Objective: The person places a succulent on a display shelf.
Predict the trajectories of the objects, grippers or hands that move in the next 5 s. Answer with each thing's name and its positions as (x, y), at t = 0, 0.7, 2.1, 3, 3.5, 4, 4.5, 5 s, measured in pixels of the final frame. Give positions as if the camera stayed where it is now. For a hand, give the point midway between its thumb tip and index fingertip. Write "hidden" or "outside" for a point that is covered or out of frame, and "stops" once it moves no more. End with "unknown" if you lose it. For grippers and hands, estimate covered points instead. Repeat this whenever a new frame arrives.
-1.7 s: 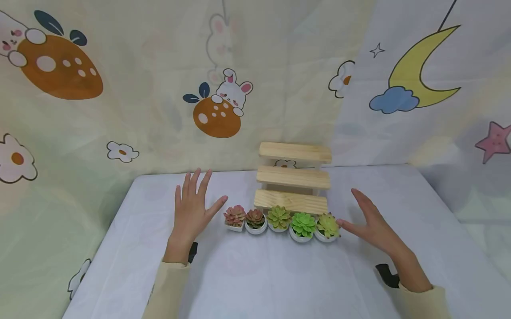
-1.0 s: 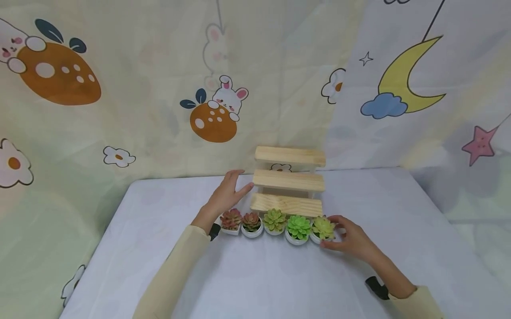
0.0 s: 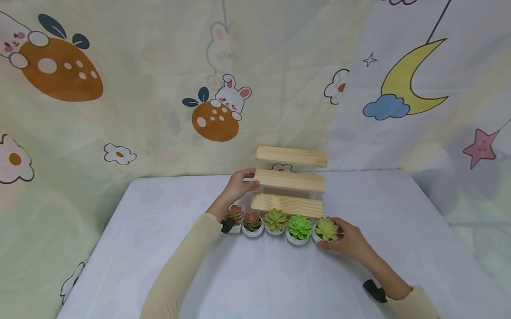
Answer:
pale yellow-green succulent in round white pot: (326, 231) (336, 222) (300, 168) (282, 147) (278, 145) stops
right hand: (325, 234) (335, 224) (300, 168) (283, 148) (279, 148) (280, 149) (292, 152) (305, 173)

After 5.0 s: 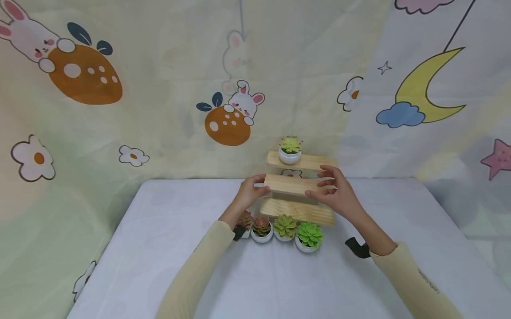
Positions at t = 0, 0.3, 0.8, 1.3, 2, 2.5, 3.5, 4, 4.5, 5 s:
bright green succulent in round white pot: (308, 237) (308, 237) (308, 237) (308, 237) (309, 237) (309, 237) (333, 216) (340, 192) (338, 174) (329, 157)
right hand: (317, 178) (320, 198) (326, 228) (318, 239) (310, 240) (309, 239) (335, 219) (340, 195) (339, 174) (329, 160)

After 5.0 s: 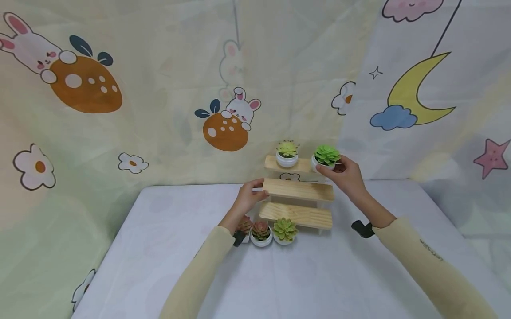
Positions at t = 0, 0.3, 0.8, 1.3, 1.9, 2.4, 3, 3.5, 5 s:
bright green succulent in round white pot: (325, 159) (319, 157) (316, 156) stops
right hand: (325, 163) (318, 161) (316, 161) (316, 161) (323, 164) (321, 189) (305, 226) (299, 239) (289, 236)

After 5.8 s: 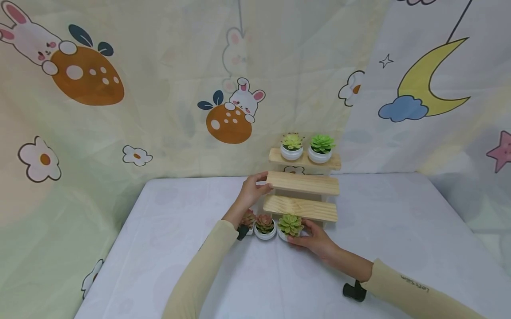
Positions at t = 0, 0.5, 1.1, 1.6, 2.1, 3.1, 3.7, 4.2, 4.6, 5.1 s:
olive green succulent in round white pot: (291, 228) (293, 227) (298, 216) (303, 194) (298, 176) (291, 174) stops
right hand: (292, 231) (296, 230) (301, 218) (305, 196) (300, 176) (293, 176) (293, 175) (296, 176) (298, 179) (302, 186)

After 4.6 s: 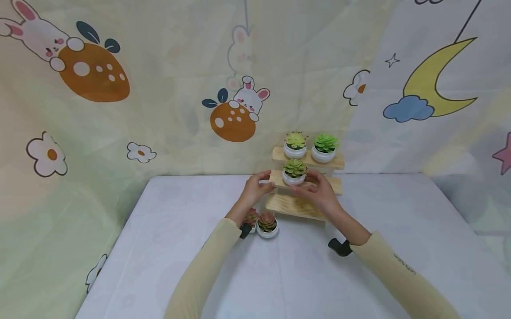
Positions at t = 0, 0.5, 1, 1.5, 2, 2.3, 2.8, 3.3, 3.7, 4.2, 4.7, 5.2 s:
red and dark green succulent in round white pot: (267, 225) (267, 225) (267, 225) (267, 225) (267, 225) (267, 225) (267, 224) (268, 223) (268, 224) (270, 227) (279, 226) (296, 221)
right hand: (302, 178) (305, 185) (298, 206) (284, 226) (275, 228) (272, 228) (268, 228) (268, 227) (270, 228) (272, 231) (281, 229) (298, 225)

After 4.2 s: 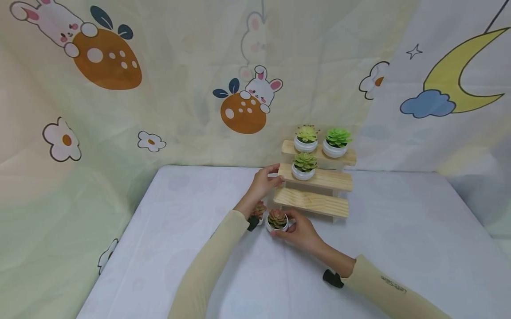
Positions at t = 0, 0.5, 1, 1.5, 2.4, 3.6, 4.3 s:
red and dark green succulent in round white pot: (277, 222) (287, 221) (304, 216) (316, 210) (336, 184) (334, 173) (334, 173)
right hand: (279, 225) (289, 224) (306, 220) (319, 213) (339, 187) (338, 175) (339, 175)

